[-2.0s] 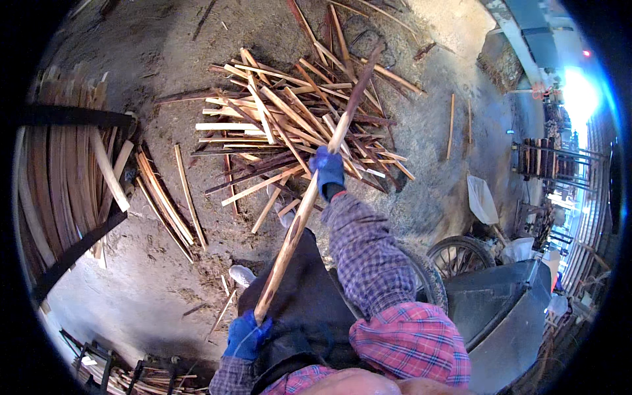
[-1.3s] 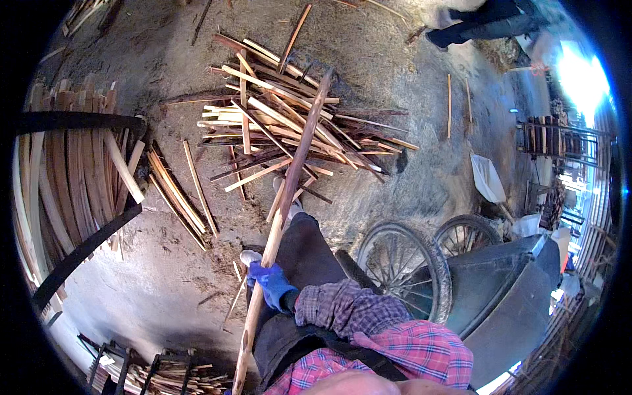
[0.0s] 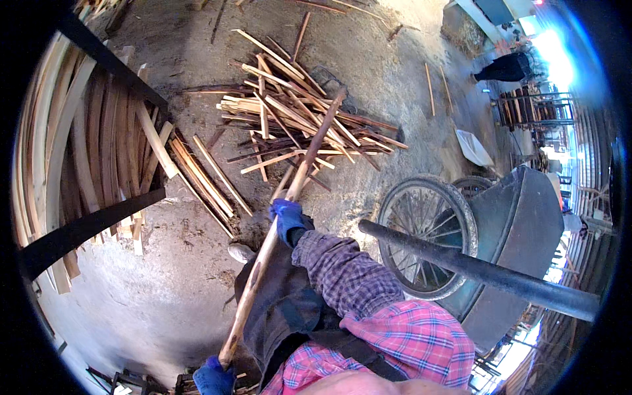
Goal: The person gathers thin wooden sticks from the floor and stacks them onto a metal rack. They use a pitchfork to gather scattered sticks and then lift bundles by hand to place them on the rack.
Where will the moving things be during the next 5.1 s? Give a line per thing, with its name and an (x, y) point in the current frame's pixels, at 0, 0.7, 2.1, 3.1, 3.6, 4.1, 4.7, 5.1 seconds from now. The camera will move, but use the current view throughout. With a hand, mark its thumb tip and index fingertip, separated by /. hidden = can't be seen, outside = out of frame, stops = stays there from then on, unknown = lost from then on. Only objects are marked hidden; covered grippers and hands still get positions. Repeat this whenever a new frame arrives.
wooden-handled pitchfork: (286, 205) (291, 211) (279, 260) (261, 299) (313, 283) (420, 293) (426, 297) (427, 288)
loose pile of thin wooden sticks: (291, 114) (305, 121) (270, 183) stops
left hand: (232, 364)/(221, 366) (248, 384)/(236, 385) outside unknown
right hand: (276, 205)/(275, 212) (305, 166)/(308, 172) (272, 294)/(272, 297) (324, 343)/(322, 340) (396, 335)/(394, 337) (436, 326)/(435, 323) (442, 324)/(436, 321) (441, 325)/(438, 320)

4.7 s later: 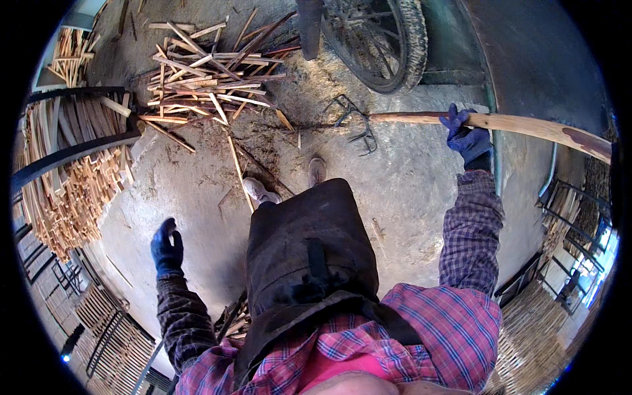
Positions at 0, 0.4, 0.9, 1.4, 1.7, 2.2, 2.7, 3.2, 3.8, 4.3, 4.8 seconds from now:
wooden-handled pitchfork: (469, 119) (363, 121) stops
large bundle of wooden sticks: hidden hidden hidden hidden hidden (242, 156) (249, 156) (230, 182) (244, 179) stops
left hand: (174, 232)/(171, 221) (213, 251)/(210, 241) (244, 272)/(241, 266) (248, 252)/(241, 248) (256, 211)/(239, 208) (264, 177)/(247, 181) (273, 176)/(257, 175) (236, 175)/(225, 177) (251, 172)/(247, 170) stops
right hand: (471, 113)/(453, 109) (470, 115)/(462, 110) (438, 130)/(438, 134) (372, 166)/(383, 159) (314, 154)/(321, 142) (301, 134)/(302, 119) (276, 132)/(282, 126) (283, 111)/(281, 110) (251, 92)/(250, 71) (256, 92)/(254, 78) (255, 100)/(255, 86)

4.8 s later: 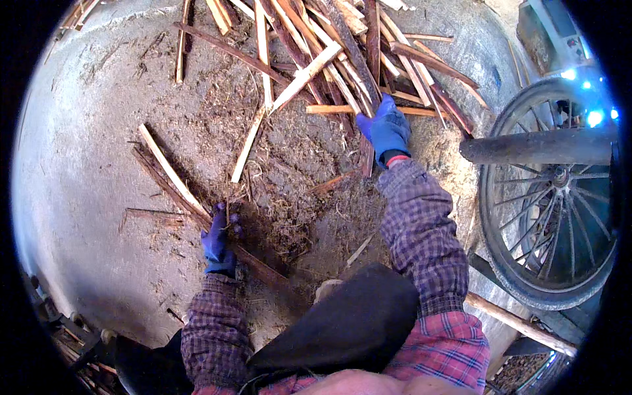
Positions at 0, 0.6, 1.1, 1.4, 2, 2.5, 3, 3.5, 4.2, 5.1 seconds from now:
large bundle of wooden sticks: (200, 217) (204, 213) (195, 212) (198, 210) (214, 206) (211, 202) (209, 199) (208, 195) (217, 189) (217, 194)
handful of dark bark-covered sticks: (357, 64) (403, 113) (382, 156) (415, 189) (243, 161) hidden hidden hidden hidden hidden
short pale wooden stick: hidden (455, 92) (455, 92) (455, 92) (455, 92) (455, 92) (441, 74) (443, 94) (248, 223) hidden
left hand: (223, 211)/(225, 206) (223, 205)/(230, 200) (219, 202)/(222, 197) (214, 202)/(219, 199) (206, 212)/(225, 197) (228, 211)/(225, 205) (225, 214)/(218, 210) (230, 214)/(220, 206) (231, 206)/(227, 197) (237, 202)/(226, 194)
right hand: (362, 117)/(385, 99) (405, 198)/(423, 178) (386, 252)/(394, 234) (395, 297)/(401, 278) (262, 235)/(276, 196) (310, 152)/(326, 132) (415, 63)/(431, 72) (424, 109)/(438, 98) (262, 243)/(256, 208) (372, 102)/(380, 82)

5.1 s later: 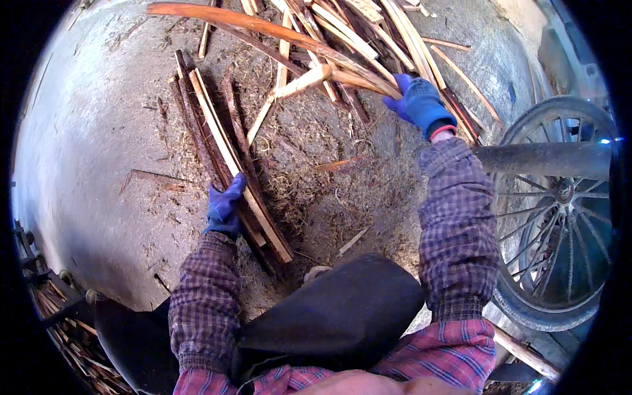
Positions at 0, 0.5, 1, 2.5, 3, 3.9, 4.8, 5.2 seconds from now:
large bundle of wooden sticks: (225, 168) (229, 167) (231, 170) (229, 169) (228, 168) (239, 173) (244, 166) (239, 167)
handful of orange-brown and pale sticks: (306, 44) (403, 55) (514, 113) (299, 78) (292, 76) (248, 170) hidden hidden
handful of long reddish-brown sticks: hidden hidden hidden hidden hidden (348, 81) (488, 98) (459, 112)
left hand: (243, 177)/(234, 169) (246, 175)/(234, 165) (249, 174)/(235, 164) (245, 181)/(235, 169) (239, 176)/(233, 167) (230, 198)/(225, 183) (229, 181)/(228, 172) (228, 188)/(227, 176)
right hand: (386, 98)/(396, 81) (463, 155)/(468, 133) (487, 90)/(497, 66) (304, 124)/(337, 83) (299, 136)/(330, 87) (354, 94)/(371, 61) (487, 61)/(475, 48) (434, 109)/(429, 119)

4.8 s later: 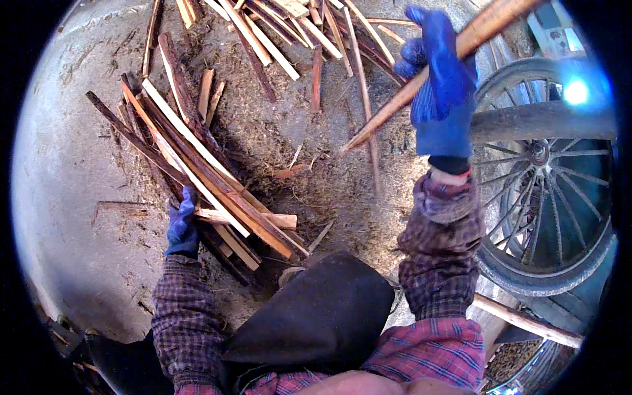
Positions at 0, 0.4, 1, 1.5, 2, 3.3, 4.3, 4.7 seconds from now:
large bundle of wooden sticks: (202, 178) (198, 179) (202, 173) (205, 175) (197, 179) (209, 162) (185, 195) (191, 178)
handful of long reddish-brown sticks: (439, 67) (415, 89) (373, 124) (348, 47) (348, 61) hidden hidden hidden
left hand: (189, 196)/(188, 186) (189, 203)/(188, 190) (195, 199)/(187, 184) (193, 203)/(188, 191) (190, 208)/(187, 194) (199, 184)/(192, 176) (166, 210)/(179, 201) (179, 219)/(176, 200)
right hand: (433, 27)/(420, 16) (387, 89)/(383, 100) (366, 162)/(366, 168) (327, 65)/(361, 45) (331, 88)/(344, 81) (246, 196)/(273, 161) (216, 212)/(207, 205) (228, 218)/(223, 205)

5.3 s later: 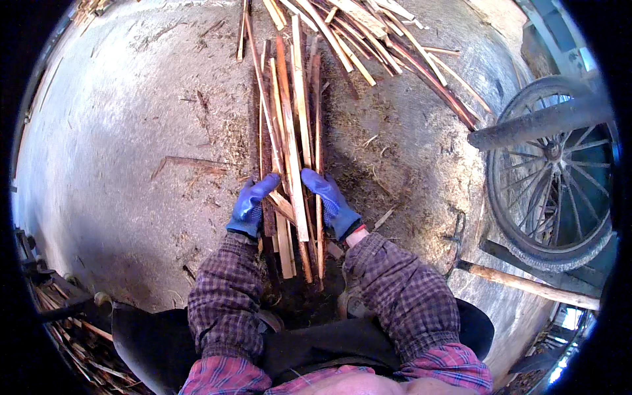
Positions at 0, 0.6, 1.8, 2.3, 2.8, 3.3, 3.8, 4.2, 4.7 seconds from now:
large bundle of wooden sticks: (289, 153) (277, 173) (246, 305) hidden hidden hidden hidden hidden hidden
left hand: (263, 176)/(278, 175) (254, 194)/(257, 188) outside/(184, 370) unknown
right hand: (306, 176)/(299, 170) (294, 189)/(286, 185) outside/(302, 360) unknown

